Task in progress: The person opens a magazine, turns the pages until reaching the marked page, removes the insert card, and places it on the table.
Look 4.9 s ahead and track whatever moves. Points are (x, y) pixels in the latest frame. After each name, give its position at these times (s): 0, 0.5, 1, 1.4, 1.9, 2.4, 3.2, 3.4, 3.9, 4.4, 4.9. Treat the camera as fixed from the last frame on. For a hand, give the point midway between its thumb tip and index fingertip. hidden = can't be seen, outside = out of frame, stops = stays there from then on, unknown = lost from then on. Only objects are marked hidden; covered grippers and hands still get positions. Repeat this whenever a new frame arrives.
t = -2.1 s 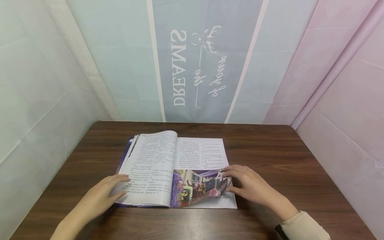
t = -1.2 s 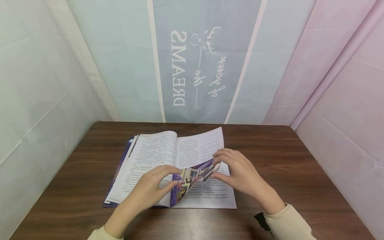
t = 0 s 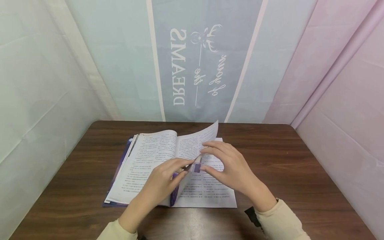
left hand: (193, 169) (169, 163) (146, 168) (132, 171) (125, 180) (124, 189) (125, 192) (124, 192) (127, 184) (152, 177) (183, 181)
right hand: (204, 161) (211, 163) (222, 172) (227, 181) (232, 190) (232, 195) (231, 194) (230, 193) (228, 187) (224, 177) (214, 172)

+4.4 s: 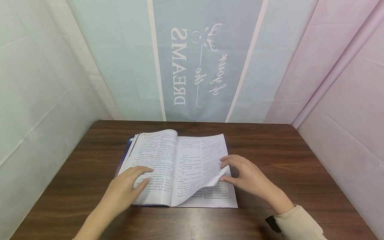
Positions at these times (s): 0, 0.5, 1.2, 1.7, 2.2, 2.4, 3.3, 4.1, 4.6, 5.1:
left hand: (153, 177) (183, 181) (198, 178) (190, 173) (164, 170) (153, 169) (127, 175) (124, 189) stops
right hand: (225, 177) (215, 172) (207, 170) (206, 164) (214, 169) (219, 172) (230, 185) (231, 194) (231, 194) (229, 190)

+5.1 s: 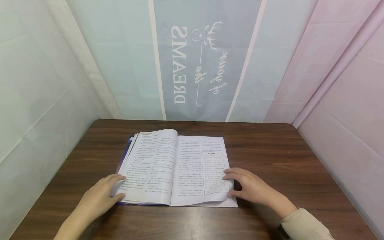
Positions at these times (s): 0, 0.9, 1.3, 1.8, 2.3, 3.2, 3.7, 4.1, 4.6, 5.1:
left hand: (126, 189) (164, 177) (188, 180) (201, 176) (197, 173) (161, 162) (142, 170) (130, 174) (127, 187) (126, 191)
right hand: (229, 190) (222, 174) (217, 170) (213, 168) (210, 166) (223, 169) (232, 178) (234, 186) (236, 191) (235, 194)

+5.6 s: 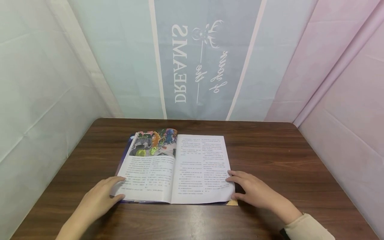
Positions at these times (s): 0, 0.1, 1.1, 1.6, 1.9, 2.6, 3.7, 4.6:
left hand: (125, 190) (125, 189) (171, 180) (197, 176) (206, 174) (201, 168) (143, 169) (127, 183)
right hand: (233, 191) (232, 190) (228, 175) (220, 169) (215, 167) (212, 163) (228, 178) (233, 189)

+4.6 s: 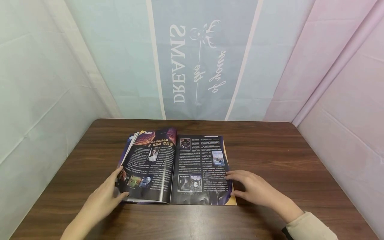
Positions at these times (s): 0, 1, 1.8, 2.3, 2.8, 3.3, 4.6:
left hand: (125, 183) (125, 189) (163, 182) (192, 183) (199, 177) (187, 169) (124, 174)
right hand: (232, 188) (231, 189) (225, 176) (216, 169) (210, 166) (211, 159) (230, 185)

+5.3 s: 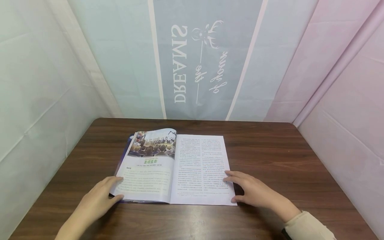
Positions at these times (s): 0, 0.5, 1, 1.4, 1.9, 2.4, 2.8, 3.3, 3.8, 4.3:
left hand: (123, 190) (126, 186) (147, 182) (171, 183) (196, 182) (200, 174) (190, 168) (158, 164) (135, 169) (125, 178)
right hand: (232, 193) (230, 189) (228, 183) (225, 176) (215, 169) (209, 164) (212, 156) (222, 165) (229, 175) (233, 183)

